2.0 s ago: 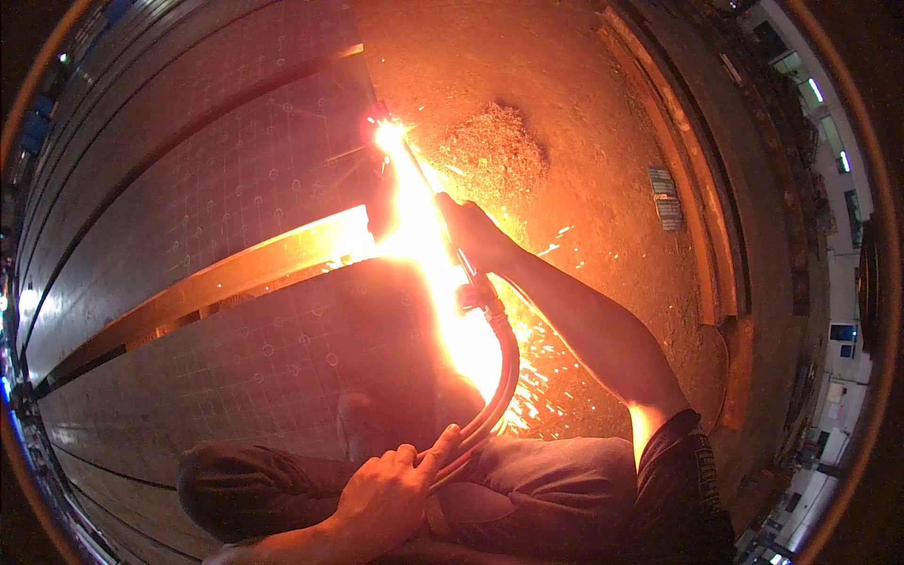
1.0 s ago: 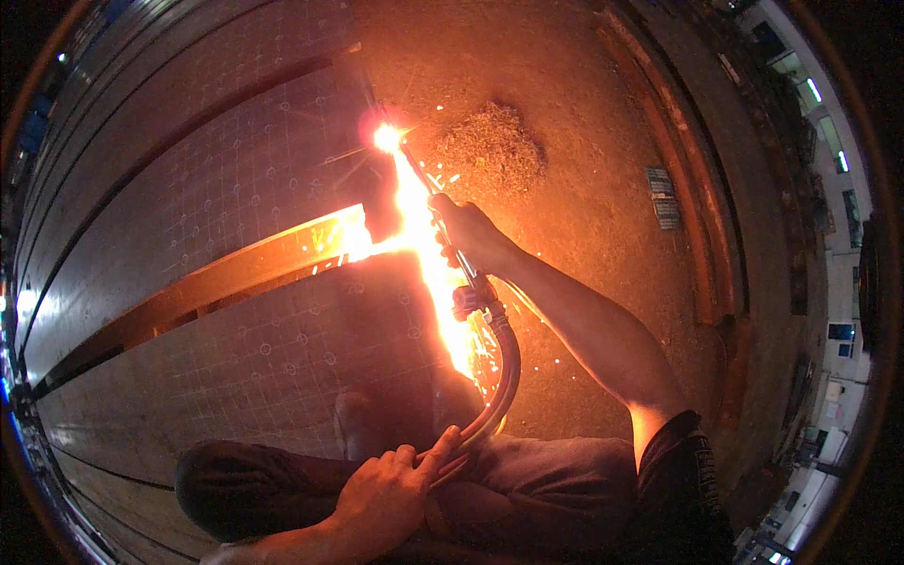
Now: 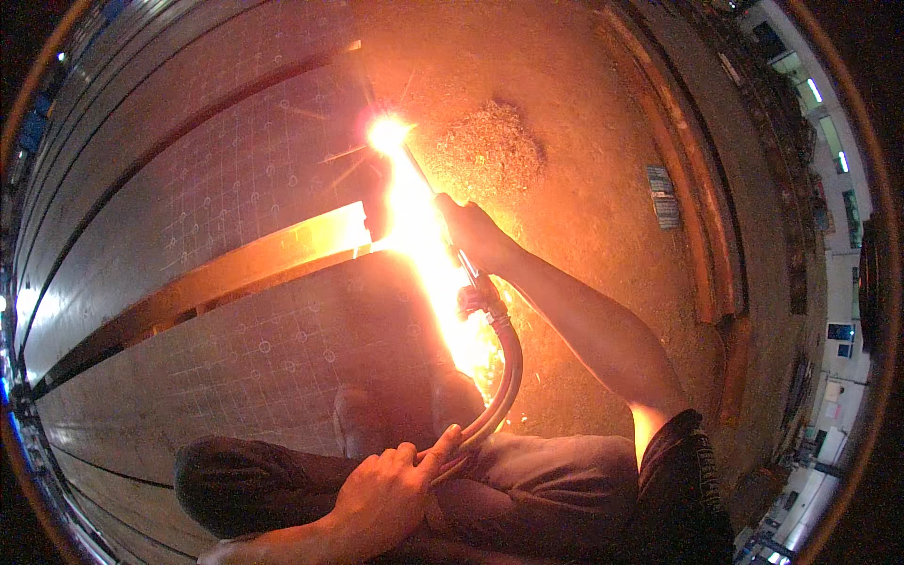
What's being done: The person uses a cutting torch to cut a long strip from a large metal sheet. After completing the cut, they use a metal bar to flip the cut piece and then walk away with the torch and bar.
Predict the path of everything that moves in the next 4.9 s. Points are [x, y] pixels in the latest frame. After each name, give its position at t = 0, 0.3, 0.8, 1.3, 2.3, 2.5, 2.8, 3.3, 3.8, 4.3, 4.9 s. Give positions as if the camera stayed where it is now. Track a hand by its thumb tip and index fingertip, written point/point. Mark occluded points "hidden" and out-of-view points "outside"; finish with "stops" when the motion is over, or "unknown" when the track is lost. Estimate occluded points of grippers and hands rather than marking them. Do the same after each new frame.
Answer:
oxy-fuel cutting torch: [444, 223] [443, 223] [450, 229] [440, 228] [445, 230] [445, 230] [444, 230] [442, 239] [447, 242] [465, 237] [467, 237]
red twin gas hose: [504, 395] [505, 396] [505, 396] [503, 397] [506, 400] [507, 400] [507, 401] [501, 407] [501, 414] [527, 401] [526, 405]
left hand: [421, 486]/[452, 429] [421, 488]/[453, 429] [419, 487]/[450, 432] [421, 486]/[455, 433] [420, 487]/[453, 433] [420, 486]/[454, 432] [417, 488]/[454, 433] [414, 487]/[457, 433] [418, 488]/[472, 433] [441, 493]/[483, 436] [442, 490]/[479, 435]
right hand: [434, 197]/[442, 236] [432, 199]/[435, 227] [429, 213]/[437, 226] [432, 206]/[437, 235] [435, 206]/[443, 242] [436, 205]/[446, 245] [434, 204]/[441, 239] [424, 199]/[429, 231] [433, 192]/[427, 232] [453, 201]/[454, 231] [458, 206]/[460, 241]

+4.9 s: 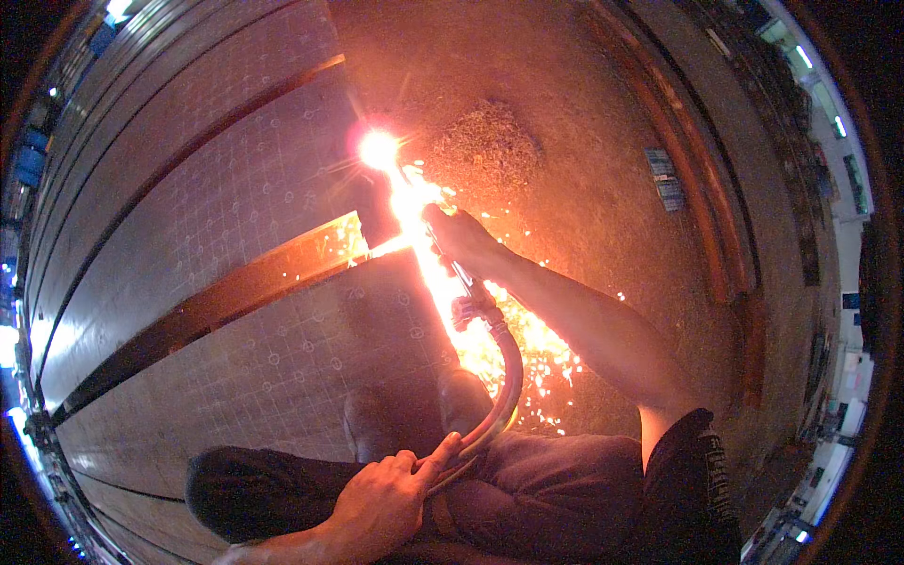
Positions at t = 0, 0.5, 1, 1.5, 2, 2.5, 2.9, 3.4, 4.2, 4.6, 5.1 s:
right hand: [426, 208]/[433, 243] [426, 202]/[434, 245] [425, 230]/[432, 238] [423, 216]/[431, 244] [427, 229]/[436, 244] [426, 218]/[438, 252] [425, 218]/[434, 249] [427, 216]/[433, 250] [430, 220]/[437, 255] stops

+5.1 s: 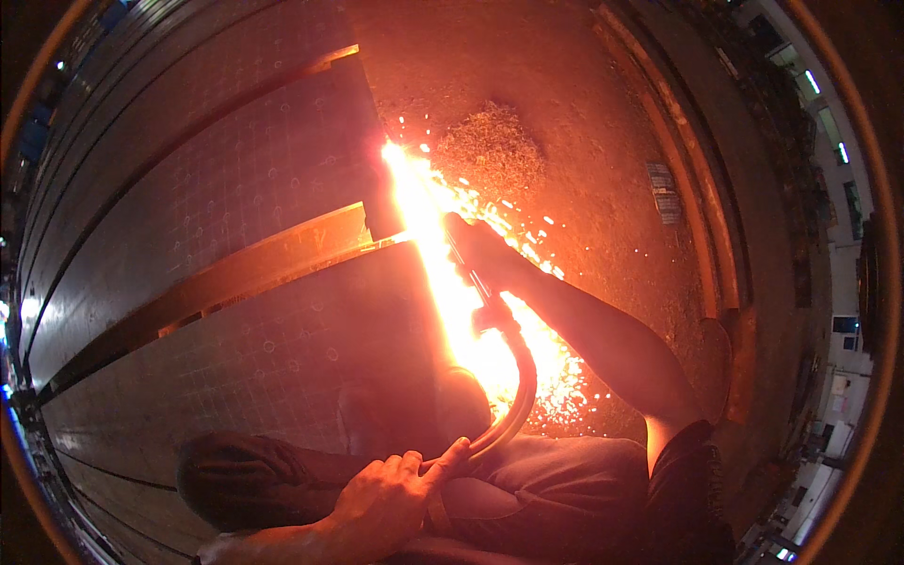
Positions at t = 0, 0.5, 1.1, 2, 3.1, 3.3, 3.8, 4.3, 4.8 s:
oxy-fuel cutting torch: [456, 244] [457, 245] [455, 246] [454, 246] [453, 247] [473, 270] [461, 249] stops
right hand: [445, 219]/[453, 250] [446, 230]/[451, 252] [442, 220]/[448, 252] [444, 218]/[447, 251] [443, 219]/[447, 250] [448, 254]/[456, 267] [446, 229]/[451, 252] stops

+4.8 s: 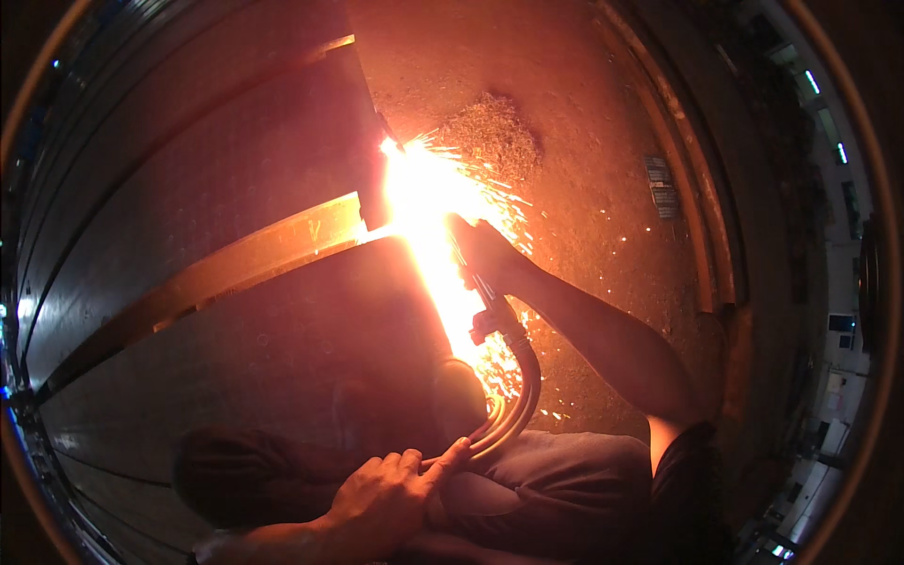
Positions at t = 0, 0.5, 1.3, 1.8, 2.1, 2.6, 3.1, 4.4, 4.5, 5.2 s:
oxy-fuel cutting torch: [459, 247] [458, 246] [460, 244] [454, 246] [459, 248] [459, 248] [469, 256] [470, 212] [484, 204] [458, 236]
red twin gas hose: [524, 410] [527, 410] [528, 410] [526, 409] [526, 408] [529, 412] [529, 411] [507, 417] [504, 413] [519, 410]
left hand: [428, 488]/[470, 440] [427, 488]/[471, 439] [426, 489]/[470, 439] [429, 490]/[467, 441] [437, 494]/[470, 442] [425, 492]/[470, 442] [437, 498]/[473, 441] [406, 491]/[457, 445] [403, 490]/[453, 444] [430, 477]/[468, 433]
right hand: [446, 221]/[455, 252] [447, 221]/[454, 249] [447, 222]/[454, 251] [446, 219]/[452, 252] [444, 222]/[453, 254] [447, 221]/[455, 253] [453, 224]/[462, 256] [477, 192]/[466, 224] [484, 189]/[470, 220] [454, 228]/[455, 252]

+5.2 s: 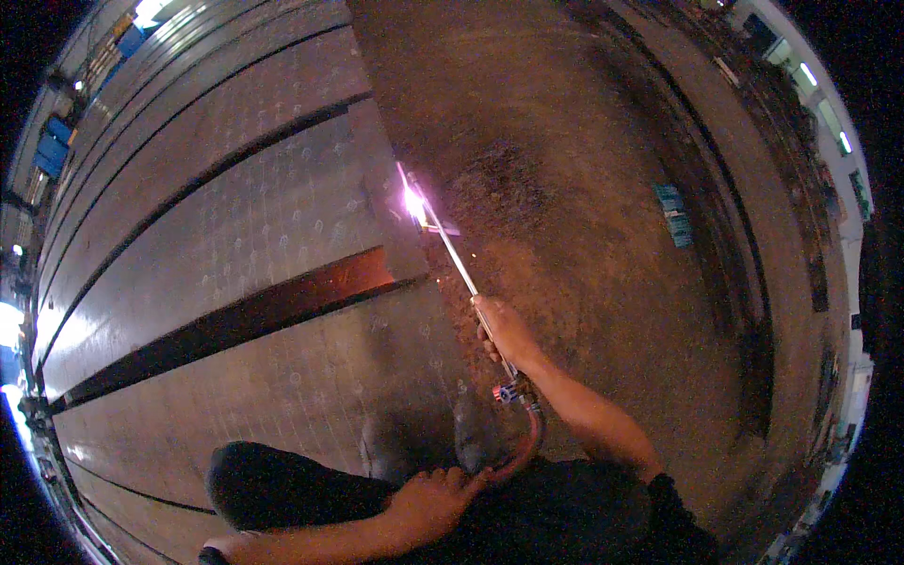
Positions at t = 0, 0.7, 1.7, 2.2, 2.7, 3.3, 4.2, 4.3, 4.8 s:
red twin gas hose: [528, 451] [526, 449] [525, 424] [532, 442] stops
left hand: [456, 503]/[487, 469] [456, 501]/[489, 466] [454, 482]/[484, 450] [459, 496]/[488, 460] stops
right hand: [476, 300]/[476, 317] [472, 299]/[471, 314] [477, 290]/[474, 305] [485, 284]/[482, 308] [478, 290]/[475, 309] [471, 289]/[471, 305] stops

